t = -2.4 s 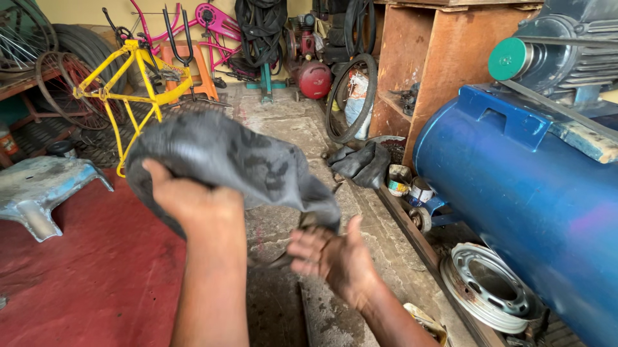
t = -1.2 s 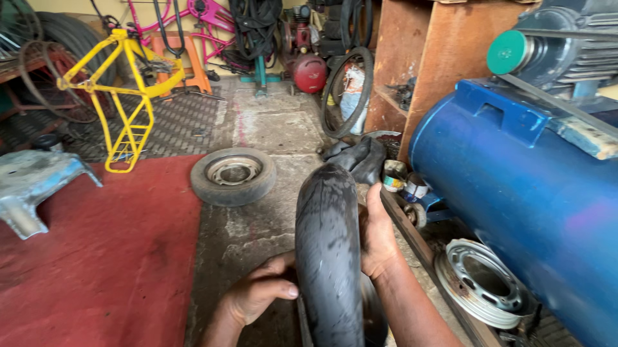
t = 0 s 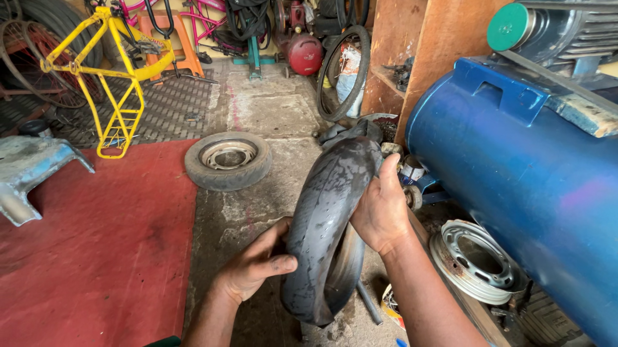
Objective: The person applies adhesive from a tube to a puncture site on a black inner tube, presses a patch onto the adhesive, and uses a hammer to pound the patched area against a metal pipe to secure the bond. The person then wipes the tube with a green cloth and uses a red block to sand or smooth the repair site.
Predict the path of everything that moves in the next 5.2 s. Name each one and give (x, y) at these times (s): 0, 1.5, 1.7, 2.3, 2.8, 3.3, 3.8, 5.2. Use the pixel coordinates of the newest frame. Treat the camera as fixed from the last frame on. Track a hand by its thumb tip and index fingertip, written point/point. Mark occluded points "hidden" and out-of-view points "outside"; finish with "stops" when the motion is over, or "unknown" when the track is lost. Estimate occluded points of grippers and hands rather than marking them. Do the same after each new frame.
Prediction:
black inner tube: (328, 227) (330, 206) (330, 209) (303, 218) (306, 211) (317, 216) (332, 218) (309, 229)
left hand: (290, 260)/(306, 224) (283, 226)/(303, 209) (276, 214)/(301, 209) (250, 152)/(294, 159) (263, 178)/(303, 182) (272, 225)/(298, 206) (293, 241)/(317, 227) (277, 204)/(243, 188)
right hand: (398, 152)/(337, 153) (368, 176)/(340, 160) (356, 186)/(337, 168) (328, 231)/(309, 207) (353, 167)/(323, 180) (376, 155)/(334, 162) (364, 164)/(343, 165) (328, 177)/(311, 175)

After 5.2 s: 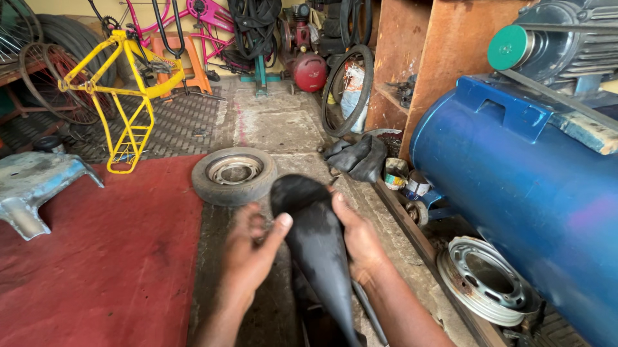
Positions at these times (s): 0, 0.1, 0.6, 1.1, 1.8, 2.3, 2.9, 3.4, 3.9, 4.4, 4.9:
black inner tube: (317, 246) (313, 247) (312, 235) (304, 242) (324, 263) (260, 234) (234, 227) (228, 204) (214, 204) (221, 200) (224, 201)
green cloth: hidden hidden hidden hidden hidden hidden (280, 342) (293, 269) (271, 278) (268, 270) (260, 275)
left hand: (285, 221)/(251, 205) (295, 220)/(285, 214) (309, 238)/(307, 215) (295, 233)/(283, 222) (311, 247)/(319, 240) (239, 202)/(239, 187) (208, 198)/(207, 175) (250, 221)/(233, 186) (241, 209)/(253, 199) (231, 210)/(253, 218) (227, 219)/(250, 212)
right hand: (336, 194)/(318, 191) (338, 192)/(324, 185) (343, 198)/(342, 180) (318, 216)/(316, 189) (320, 207)/(332, 184) (360, 295)/(350, 288) (336, 325)/(336, 316) (320, 203)/(324, 170) (265, 245)/(277, 197) (260, 272)/(253, 229) (254, 287)/(245, 235)

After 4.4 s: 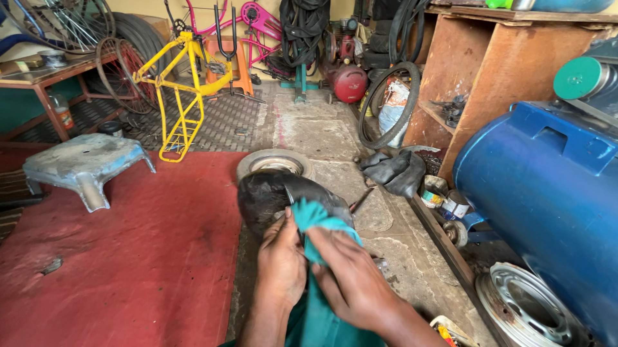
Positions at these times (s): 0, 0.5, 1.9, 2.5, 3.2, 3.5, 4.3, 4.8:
black inner tube: (280, 198) (283, 199) (296, 204) (295, 212) (292, 209) (323, 232) (365, 275) (358, 271)
green cloth: (323, 270) (317, 275) (321, 285) (334, 288) (323, 287) outside stops
left hand: (289, 208)/(307, 218) (286, 216)/(306, 212) (298, 211)/(315, 212) (323, 220)/(340, 219) (306, 221)/(319, 217) (300, 215)/(314, 209) (342, 232)/(349, 236) (339, 227)/(352, 228)
right hand: (318, 271)/(314, 228) (312, 285)/(307, 233) (321, 286)/(323, 236) (336, 240)/(352, 203) (320, 281)/(323, 229) (360, 316)/(362, 309) (360, 229)/(375, 213) (359, 231)/(364, 199)

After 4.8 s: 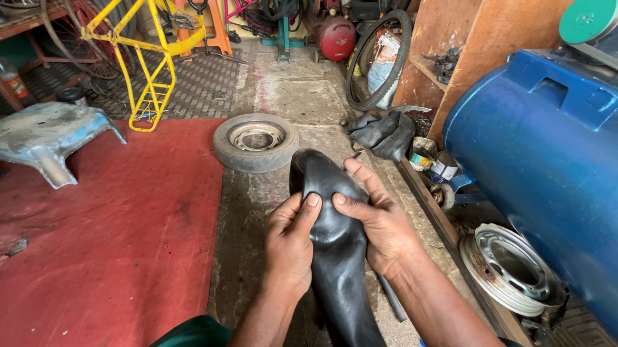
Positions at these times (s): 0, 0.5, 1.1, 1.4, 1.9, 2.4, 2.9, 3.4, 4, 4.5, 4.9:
black inner tube: (336, 241) (341, 238) (344, 261) (342, 254) (314, 242) (285, 228) (376, 239) (348, 235) (297, 231) (313, 230) (321, 250)
red sanding block: hidden hidden hidden hidden hidden outside outside (466, 260) (356, 199) (367, 200) (365, 201)
left hand: (315, 195)/(330, 196) (334, 220)/(335, 202) (338, 237)/(344, 217) (336, 233)/(341, 213) (297, 205)/(300, 187) (267, 208)/(262, 183) (343, 208)/(337, 185) (342, 209)/(341, 191) (288, 188)/(290, 175) (305, 211)/(309, 199) (315, 213)/(316, 200)
right hand: (337, 199)/(345, 164) (347, 191)/(361, 162) (306, 163)/(289, 123) (338, 158)/(326, 115) (374, 153)/(379, 122) (474, 274)/(485, 267) outside (470, 244)/(479, 222) (369, 161)/(366, 127) (368, 166)/(357, 145) (372, 171)/(371, 145)

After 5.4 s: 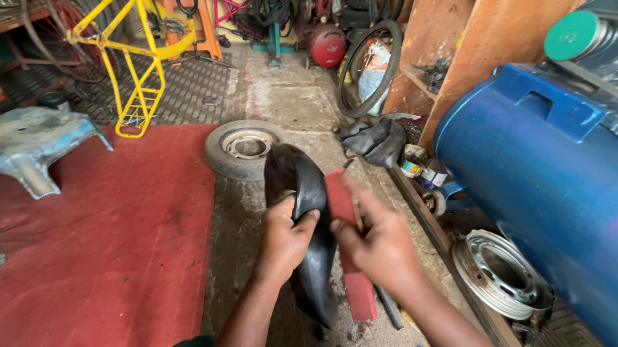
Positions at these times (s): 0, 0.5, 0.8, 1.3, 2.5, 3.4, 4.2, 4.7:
black inner tube: (307, 227) (333, 245) (314, 223) (328, 242) (330, 243) (350, 255) (341, 244) (340, 243)
red sanding block: (350, 246) (368, 232) (344, 209) (355, 194) (363, 230) (396, 212) (383, 275) (394, 228)
left hand: (316, 211)/(312, 201) (323, 215)/(326, 203) (325, 220)/(325, 214) (334, 217)/(344, 207) (334, 219)/(348, 205) (353, 221)/(364, 208) (353, 221)/(366, 201) (349, 217)/(354, 210)
right hand: (336, 225)/(346, 172) (356, 211)/(376, 155) (344, 183)/(363, 138) (358, 159)/(381, 113) (354, 199)/(370, 145) (379, 172)/(405, 133) (360, 246)/(372, 185) (377, 178)/(403, 126)

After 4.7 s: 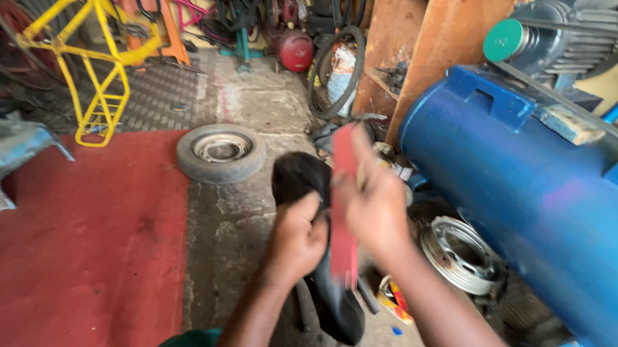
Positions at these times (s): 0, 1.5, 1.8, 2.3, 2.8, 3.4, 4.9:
black inner tube: (317, 236) (323, 238) (331, 241) (348, 241) (353, 250) (317, 220) (338, 249)
red sanding block: (345, 205) (359, 230) (371, 167) (398, 172) (395, 203) (380, 178) (371, 239)
left hand: (323, 212)/(328, 205) (324, 207)/(326, 201) (337, 213)/(336, 215) (344, 216)/(337, 225) (338, 227)/(345, 214) (332, 228)/(343, 213) (339, 227)/(347, 210)
right hand: (344, 173)/(363, 125) (355, 200)/(375, 147) (374, 143)/(396, 106) (400, 137)/(416, 108) (385, 170)/(379, 148) (381, 150)/(402, 110) (366, 206)/(376, 156)

